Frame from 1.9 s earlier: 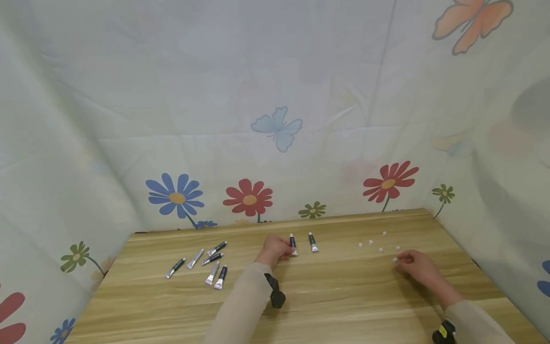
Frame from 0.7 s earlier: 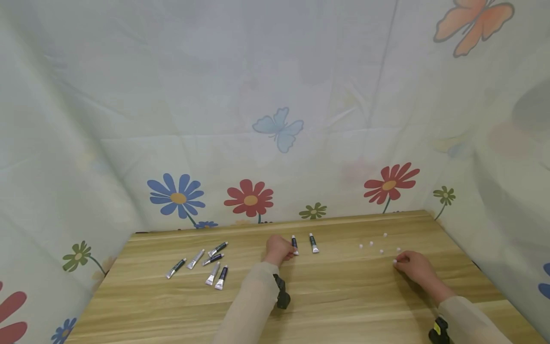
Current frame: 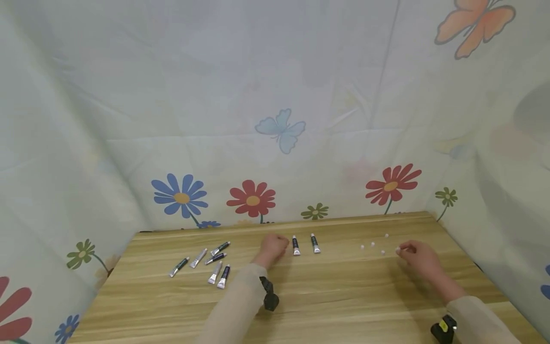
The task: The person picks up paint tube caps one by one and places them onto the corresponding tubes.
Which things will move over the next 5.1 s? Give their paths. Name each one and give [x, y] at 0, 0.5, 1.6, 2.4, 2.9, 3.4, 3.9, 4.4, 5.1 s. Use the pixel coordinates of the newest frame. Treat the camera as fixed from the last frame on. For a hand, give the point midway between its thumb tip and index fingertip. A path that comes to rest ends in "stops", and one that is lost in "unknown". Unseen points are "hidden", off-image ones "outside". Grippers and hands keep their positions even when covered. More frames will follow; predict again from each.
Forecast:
silver paint tube: [215, 273] [215, 273] [215, 273] [215, 273] [216, 274] [215, 273] [212, 261] [224, 253] [253, 252]
small white cap: [398, 249] [391, 241] [373, 240] [364, 240] [350, 238] [335, 235] [326, 231] [321, 228] [305, 240]
left hand: [283, 241] [273, 235] [226, 257] [211, 270] [213, 270] [212, 270] [208, 263] [221, 251] [248, 253]
right hand: [391, 247] [383, 239] [365, 239] [356, 240] [342, 238] [327, 236] [318, 232] [314, 229] [299, 241]

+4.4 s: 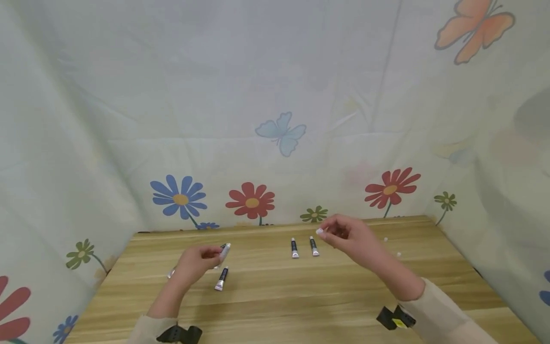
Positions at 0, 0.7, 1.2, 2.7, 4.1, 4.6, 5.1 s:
silver paint tube: [223, 255] [251, 255] [265, 260] [277, 265] [279, 270] [279, 273] [280, 276]
small white cap: [320, 231] [304, 243] [291, 249] [287, 256] [288, 261] [289, 264] [289, 266]
left hand: [219, 253] [247, 255] [262, 258] [272, 262] [274, 266] [275, 269] [277, 272]
right hand: [312, 232] [298, 244] [285, 248] [282, 256] [282, 260] stops

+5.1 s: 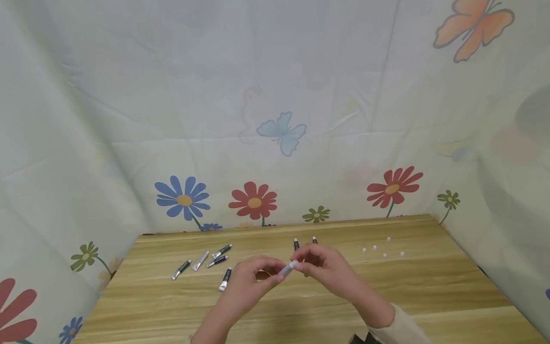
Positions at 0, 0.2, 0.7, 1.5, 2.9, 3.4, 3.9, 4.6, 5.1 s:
silver paint tube: [286, 270] [288, 272] [277, 268] [274, 249] stops
small white cap: [294, 264] [294, 264] [282, 257] [275, 238] stops
small white cap: [402, 253] [402, 253] [402, 253] [402, 253] [402, 253] [399, 252] [399, 253] [402, 245] [403, 234]
left hand: [281, 270] [284, 273] [271, 268] [269, 247] [269, 248] [269, 249] [269, 250] [262, 238] [252, 240]
right hand: [288, 261] [288, 262] [311, 253] [368, 247] [398, 250] [397, 252] [396, 251] [398, 243] [397, 230]

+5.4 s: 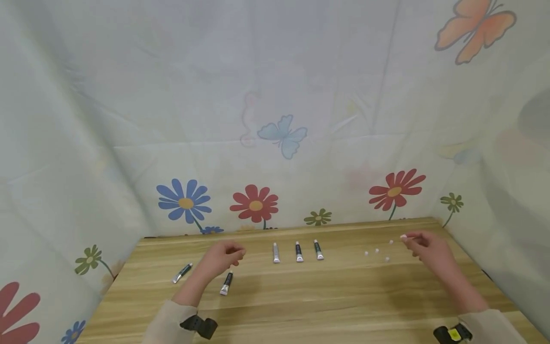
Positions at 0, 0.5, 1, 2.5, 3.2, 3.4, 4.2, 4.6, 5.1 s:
navy paint tube: [227, 284] [227, 284] [227, 284] [229, 282] [239, 264] [244, 262] [276, 276] [281, 279] [281, 280]
small white cap: [403, 237] [386, 244] [371, 246] [345, 239] [327, 248] [324, 252] [301, 268] [296, 272] [294, 274]
left hand: [241, 250] [226, 263] [221, 273] [225, 281] [233, 268] [238, 266] [271, 278] [275, 281] [275, 281]
right hand: [395, 234] [377, 242] [363, 245] [338, 238] [319, 247] [316, 253] [295, 266] [289, 270] [288, 272]

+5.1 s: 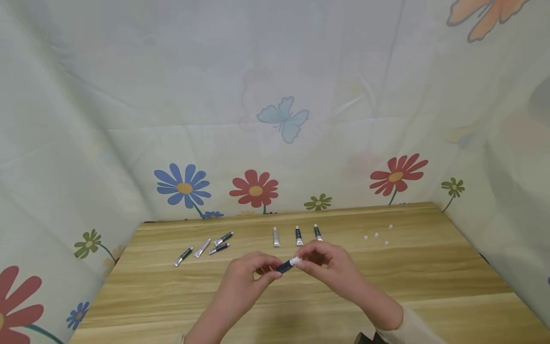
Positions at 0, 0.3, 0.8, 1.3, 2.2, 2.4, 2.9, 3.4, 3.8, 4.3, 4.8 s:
navy paint tube: [284, 268] [283, 267] [285, 266] [284, 265] [285, 270] [286, 273] [287, 281] [271, 275] [260, 268] [248, 254] [239, 244]
small white cap: [296, 261] [295, 261] [296, 260] [295, 259] [295, 263] [296, 266] [295, 275] [277, 266] [266, 258] [251, 243] [241, 232]
left hand: [277, 267] [276, 267] [278, 266] [276, 266] [278, 271] [279, 274] [280, 283] [266, 279] [255, 271] [242, 256] [235, 244]
right hand: [289, 259] [289, 258] [290, 261] [290, 259] [290, 262] [290, 264] [289, 268] [308, 264] [323, 258] [341, 253] [358, 246]

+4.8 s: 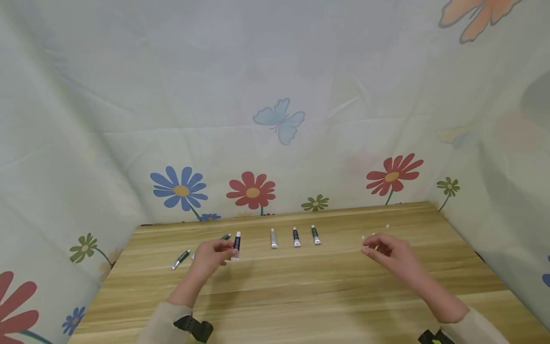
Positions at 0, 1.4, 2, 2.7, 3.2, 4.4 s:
navy paint tube: [236, 246] [251, 236] [252, 237] stops
small white cap: [238, 234] [250, 225] [252, 227] [253, 229] stops
left hand: [232, 246] [246, 235] [248, 237] [249, 240] stops
right hand: [354, 246] [382, 234] [383, 236] [381, 237] [381, 239] [377, 240]

